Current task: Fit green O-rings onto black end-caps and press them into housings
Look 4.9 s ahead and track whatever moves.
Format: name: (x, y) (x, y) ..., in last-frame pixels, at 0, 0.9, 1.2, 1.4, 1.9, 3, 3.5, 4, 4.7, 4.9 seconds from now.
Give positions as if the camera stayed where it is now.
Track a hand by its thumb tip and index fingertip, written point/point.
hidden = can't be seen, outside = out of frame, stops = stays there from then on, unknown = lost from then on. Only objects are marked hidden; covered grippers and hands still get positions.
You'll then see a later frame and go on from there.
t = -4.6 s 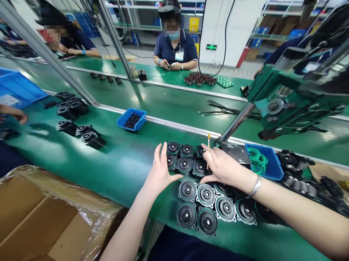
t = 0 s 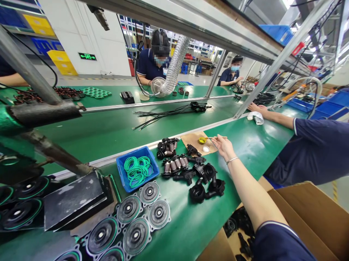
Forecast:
small wooden-handled brush: (212, 138) (141, 185) (27, 259) hidden hidden hidden hidden hidden hidden hidden

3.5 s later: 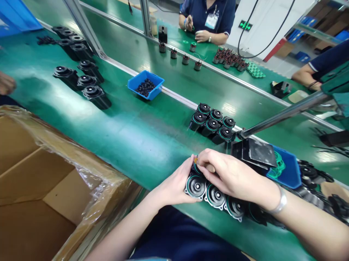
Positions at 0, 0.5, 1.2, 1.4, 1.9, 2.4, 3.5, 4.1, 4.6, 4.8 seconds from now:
small wooden-handled brush: (204, 165) (222, 177) (219, 189) (214, 200) (198, 183) hidden (247, 185) (229, 184) (246, 189) (238, 183)
batch of twelve black housings: (243, 197) (243, 198) (241, 198) (244, 196) (247, 194) (244, 190) hidden (245, 193) stops
right hand: (202, 170)/(201, 170) (225, 183)/(218, 185) (220, 196)/(218, 194) (211, 207)/(215, 206) (197, 190)/(198, 189) unknown

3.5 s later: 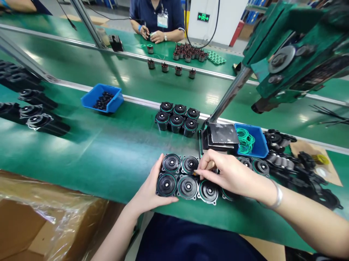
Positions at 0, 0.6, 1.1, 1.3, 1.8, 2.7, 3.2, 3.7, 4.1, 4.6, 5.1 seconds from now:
small wooden-handled brush: (204, 171) (188, 176) (199, 176) (193, 173) (206, 190) (179, 186) (188, 205) (219, 166) (216, 154) (233, 166) (222, 164)
right hand: (199, 171)/(203, 169) (198, 187)/(199, 193) (199, 182)/(199, 184) (190, 179)/(192, 178) (199, 198)/(203, 193) (175, 193)/(178, 190) (203, 223)/(202, 238) (218, 171)/(216, 170) (213, 158)/(213, 155) (227, 168)/(231, 165) (214, 168)/(222, 168)

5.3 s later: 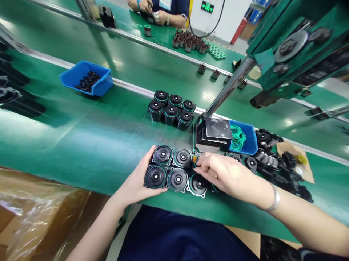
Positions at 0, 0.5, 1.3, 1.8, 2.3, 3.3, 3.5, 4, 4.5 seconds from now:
small wooden-handled brush: (202, 165) (218, 165) (216, 171) (218, 200) (205, 183) (239, 163) (233, 153) (244, 151) (243, 158)
left hand: (165, 186)/(153, 148) (166, 187)/(154, 147) (164, 186)/(152, 147) (166, 186)/(153, 147) (167, 188)/(154, 147) (164, 184)/(154, 147) (164, 183)/(154, 147) (168, 179)/(153, 146) (164, 182)/(153, 147)
right hand: (202, 173)/(207, 176) (230, 179)/(228, 189) (213, 175)/(214, 173) (215, 206)/(223, 207) (196, 190)/(203, 188) (238, 168)/(242, 171) (230, 158)/(232, 157) (239, 153)/(244, 153) (234, 163)/(245, 163)

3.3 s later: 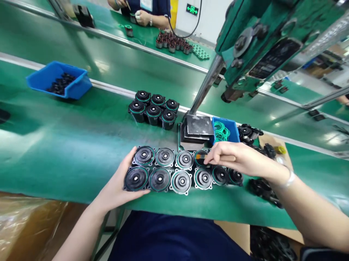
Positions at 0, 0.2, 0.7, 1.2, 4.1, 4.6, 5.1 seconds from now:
small wooden-handled brush: (216, 157) (211, 148) (222, 145) (220, 152) (295, 154) (298, 161) (281, 161)
right hand: (215, 162)/(219, 165) (208, 153)/(210, 152) (218, 147)/(223, 147) (212, 157)/(222, 157) (314, 155)/(307, 153) (329, 160)/(323, 157) unknown

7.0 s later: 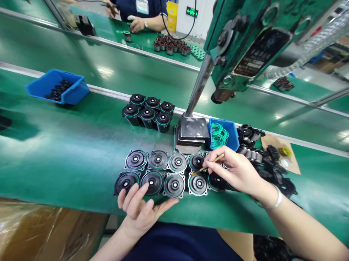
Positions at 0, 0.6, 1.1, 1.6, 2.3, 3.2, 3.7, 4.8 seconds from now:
small wooden-handled brush: (208, 165) (224, 195) (200, 180) (191, 182) (244, 169) (234, 140) (236, 160) (232, 169)
left hand: (172, 193)/(159, 198) (177, 197)/(172, 206) (183, 196)/(177, 206) (182, 196)/(174, 205) (188, 197)/(189, 204) (212, 194)/(209, 162) (214, 200)/(210, 168) (214, 200)/(212, 169)
right hand: (210, 165)/(210, 164) (222, 195)/(224, 196) (202, 192)/(204, 192) (193, 199)/(194, 198) (245, 178)/(243, 175) (228, 143)/(231, 142) (227, 159)/(236, 162) (230, 174)/(233, 170)

